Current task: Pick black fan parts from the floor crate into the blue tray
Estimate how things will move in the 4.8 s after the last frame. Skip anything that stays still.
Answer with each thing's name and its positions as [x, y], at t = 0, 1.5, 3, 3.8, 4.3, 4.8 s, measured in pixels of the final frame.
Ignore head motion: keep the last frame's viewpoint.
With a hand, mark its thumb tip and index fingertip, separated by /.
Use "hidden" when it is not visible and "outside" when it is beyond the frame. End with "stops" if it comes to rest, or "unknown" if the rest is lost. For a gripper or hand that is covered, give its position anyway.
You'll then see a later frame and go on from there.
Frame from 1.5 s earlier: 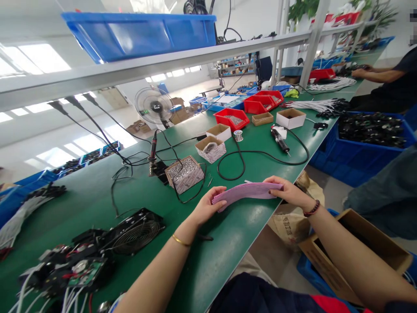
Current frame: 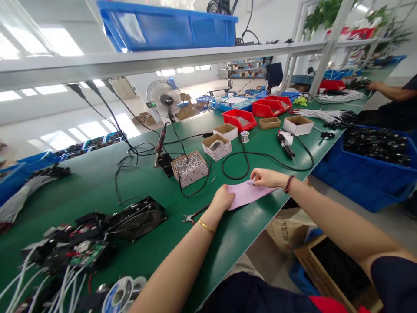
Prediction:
pink paper slip: [250, 193] [168, 242] stops
solder wire spool with blue label: [124, 295] outside [124, 300] [141, 293] [145, 290] [149, 287]
large bunch of black parts with white cables: [65, 261] [65, 261] outside outside stops
left hand: [232, 195]/[231, 190] outside [86, 300]/[72, 286] unknown
right hand: [255, 184]/[253, 179] [175, 275]/[157, 275] [180, 270]/[162, 263] [187, 264]/[176, 251] unknown

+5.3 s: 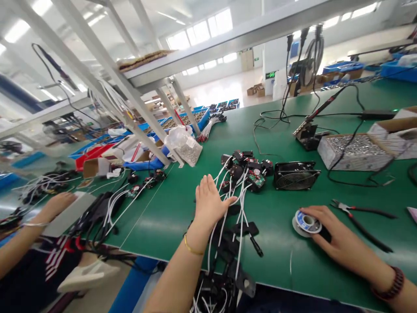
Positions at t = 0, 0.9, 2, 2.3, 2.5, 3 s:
large bunch of black parts with white cables: [235, 200] [233, 197] [226, 191] [226, 191] [224, 192] [226, 195]
left hand: [232, 198]/[210, 178] [236, 198]/[218, 182] [215, 192]/[211, 184] [215, 191]/[211, 182] [217, 192]/[207, 191] [215, 198]/[212, 189]

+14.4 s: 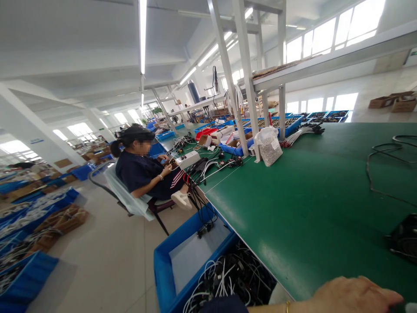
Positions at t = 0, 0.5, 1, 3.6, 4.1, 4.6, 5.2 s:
small bunch of black parts with white cables: [220, 166] [220, 166] [220, 166] outside hidden hidden hidden

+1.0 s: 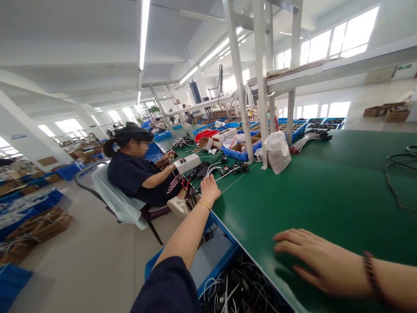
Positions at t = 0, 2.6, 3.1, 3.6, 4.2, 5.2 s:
small bunch of black parts with white cables: [225, 170] outside hidden hidden hidden hidden
left hand: [218, 190]/[212, 174] outside unknown
right hand: [287, 265]/[265, 249] [254, 232]/[242, 219] [256, 231]/[246, 221] [248, 234]/[241, 224] [291, 215]/[280, 201] unknown

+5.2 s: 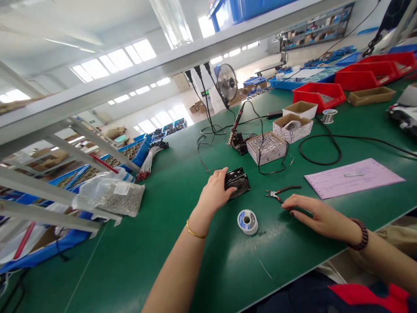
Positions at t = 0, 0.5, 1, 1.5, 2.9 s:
solder wire spool with blue label: [247, 222] [247, 222] [247, 222] [247, 222] [257, 247]
black square fan with grille: [237, 183] [193, 171] [198, 160] stops
left hand: [234, 188]/[228, 170] [190, 173]/[185, 163] [196, 162]/[191, 153] [216, 170]/[212, 157] [256, 251]/[255, 238]
right hand: [292, 213]/[282, 210] [291, 207]/[284, 208] [291, 207]/[284, 206] [293, 199]/[285, 192] [277, 219]/[270, 224]

